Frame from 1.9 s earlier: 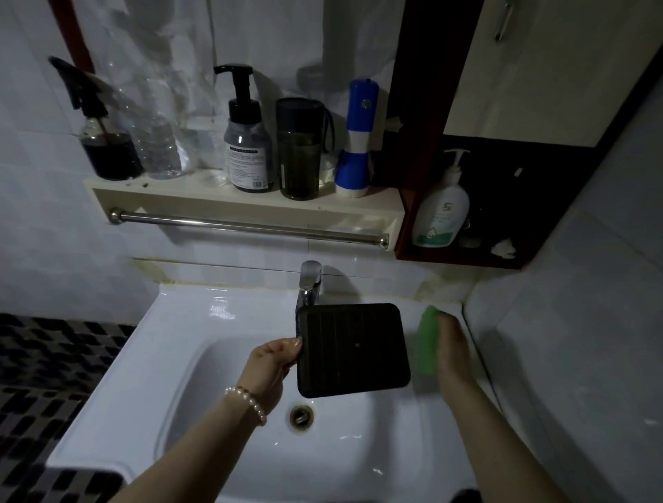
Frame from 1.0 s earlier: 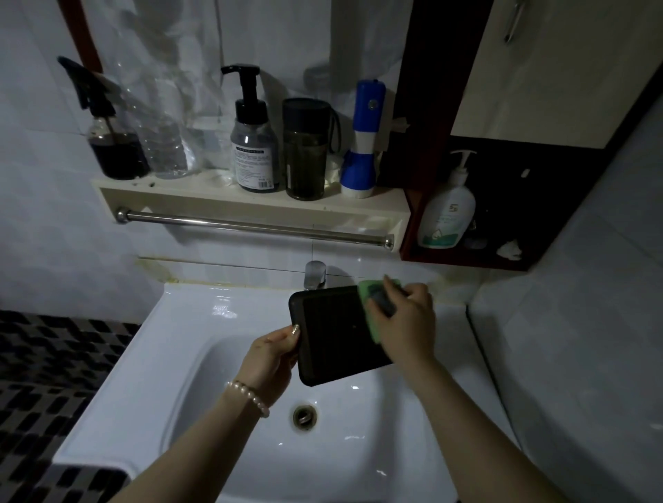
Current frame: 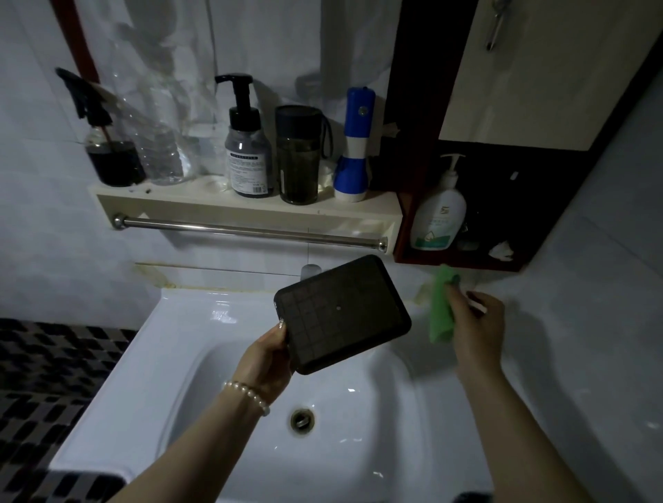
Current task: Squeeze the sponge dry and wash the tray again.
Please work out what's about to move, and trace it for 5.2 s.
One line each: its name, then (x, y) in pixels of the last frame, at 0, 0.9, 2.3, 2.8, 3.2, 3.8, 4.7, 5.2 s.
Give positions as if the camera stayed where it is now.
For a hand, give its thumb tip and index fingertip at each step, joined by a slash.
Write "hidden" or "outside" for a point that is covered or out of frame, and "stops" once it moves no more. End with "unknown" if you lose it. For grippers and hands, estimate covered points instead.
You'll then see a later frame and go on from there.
black rectangular tray: (343, 314) (352, 331) (353, 352) (333, 358) (333, 320) (338, 333) (336, 338) (341, 346)
green scouring sponge: (443, 304) (424, 307) (374, 327) (345, 331) (330, 341) (372, 348) (412, 349) (406, 321)
left hand: (291, 325)/(307, 317) (306, 331)/(314, 331) (345, 338)/(348, 337) (332, 333)/(339, 327) (307, 329)/(315, 326) (292, 332)/(303, 327) (281, 335)/(296, 335) (287, 327)/(304, 330)
right hand: (448, 286)/(464, 289) (415, 289)/(420, 288) (362, 303)/(372, 302) (339, 318)/(350, 308) (323, 364)/(322, 339) (377, 355)/(360, 354) (419, 336)/(410, 346) (407, 305)/(401, 305)

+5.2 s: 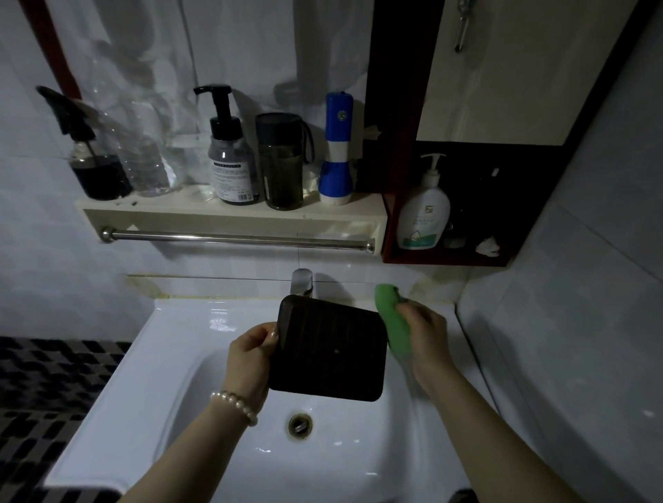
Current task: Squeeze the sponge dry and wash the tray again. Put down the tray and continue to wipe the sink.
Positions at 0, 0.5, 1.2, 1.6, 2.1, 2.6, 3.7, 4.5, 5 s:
black rectangular tray: (329, 348) (321, 350) (327, 334) (361, 353) (356, 334) (345, 352) (384, 366) (432, 324) (430, 326)
green scouring sponge: (394, 320) (336, 310) (417, 376) (396, 410) (409, 322) (390, 317) (434, 405) (468, 411) (463, 404)
left hand: (275, 332)/(292, 334) (297, 326)/(309, 323) (274, 329)/(285, 327) (338, 390)/(355, 387) (312, 374)/(327, 340) (306, 392)/(320, 359) (375, 396)/(373, 393) (440, 331)/(452, 351) (387, 396)/(380, 402)
right hand: (394, 305)/(389, 305) (327, 320)/(336, 293) (424, 360)/(411, 359) (380, 354)/(371, 347) (383, 330)/(377, 308) (384, 303)/(380, 288) (442, 398)/(447, 387) (465, 400)/(474, 393) (453, 424)/(466, 406)

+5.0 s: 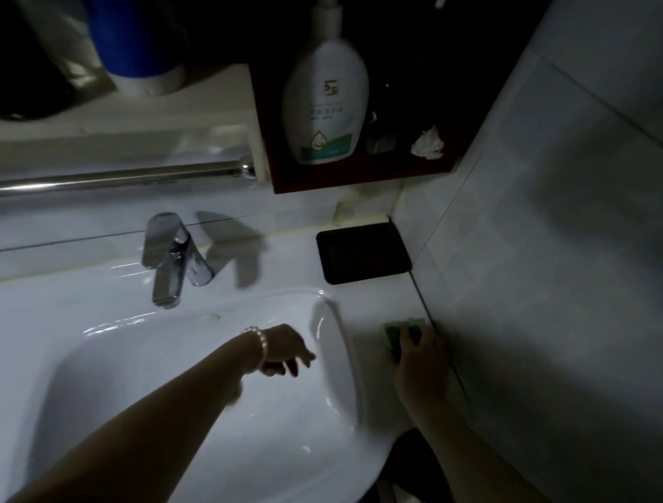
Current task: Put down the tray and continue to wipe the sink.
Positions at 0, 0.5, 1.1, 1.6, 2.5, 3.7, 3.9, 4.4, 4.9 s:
green scouring sponge: (402, 338) (379, 326) (379, 339) (322, 487) (405, 450) (360, 430) (357, 454) outside outside
left hand: (316, 356)/(307, 367) (183, 415)/(177, 421) (173, 442)/(173, 444) (233, 473)/(234, 476) outside outside outside outside outside
right hand: (392, 363)/(406, 339) (366, 334)/(395, 326) (388, 359)/(384, 328) outside/(324, 484) (403, 460)/(411, 447) (344, 437)/(373, 406) (343, 461)/(369, 440) outside outside

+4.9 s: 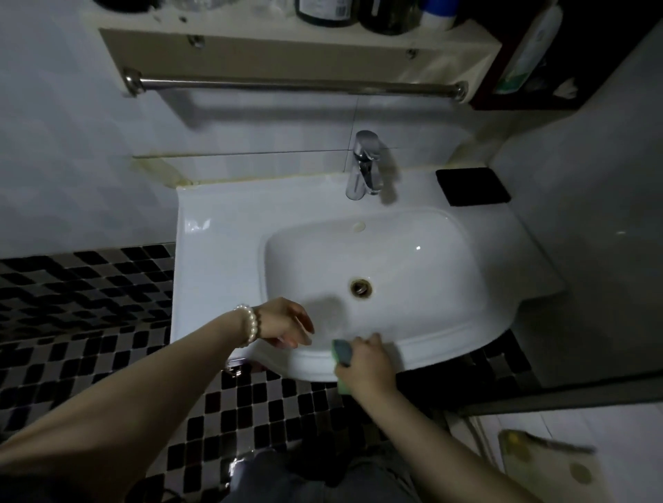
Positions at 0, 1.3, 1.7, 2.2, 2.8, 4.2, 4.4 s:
green scouring sponge: (343, 363) (492, 335) (430, 372) (266, 378) (289, 374) (286, 358) (254, 331)
left hand: (305, 341)/(312, 334) (349, 337)/(357, 327) (350, 348)/(360, 337) (264, 369)/(286, 351) (276, 390)/(273, 352) (284, 375)/(281, 337) (249, 354)/(242, 320)
right hand: (337, 364)/(351, 350) (491, 338)/(515, 321) (421, 375)/(456, 344) (253, 383)/(287, 361) (275, 374)/(296, 360) (285, 338)/(295, 346) (252, 319)/(259, 328)

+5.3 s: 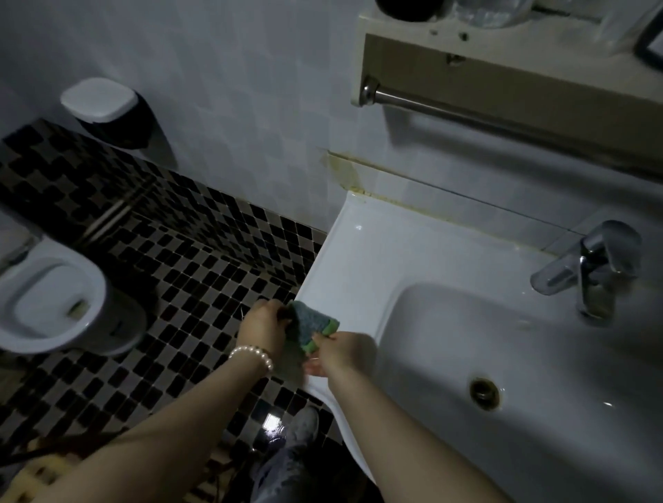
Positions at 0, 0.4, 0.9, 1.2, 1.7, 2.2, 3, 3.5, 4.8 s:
green scouring sponge: (309, 325) (399, 354) (313, 322) (334, 281) (428, 339) (338, 259) (445, 272) (350, 220) (493, 284)
left hand: (283, 314)/(284, 310) (390, 324)/(392, 317) (293, 318)/(295, 306) (318, 272)/(324, 253) (427, 321)/(432, 314) (328, 270)/(327, 248) (433, 271)/(439, 265) (343, 232)/(346, 224) (483, 287)/(499, 284)
right hand: (313, 336)/(312, 346) (384, 367)/(379, 371) (320, 330)/(318, 335) (330, 294)/(325, 298) (412, 349)/(405, 349) (334, 281)/(326, 283) (435, 294)/(434, 282) (335, 242)/(339, 233) unknown

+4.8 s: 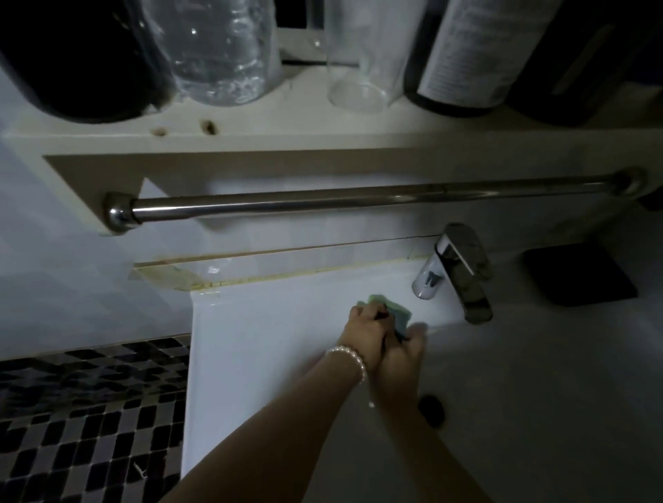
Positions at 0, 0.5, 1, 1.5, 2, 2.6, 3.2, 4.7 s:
green scouring sponge: (390, 316) (347, 302) (414, 299) (486, 337) (430, 370) (480, 449) (527, 475) (533, 389)

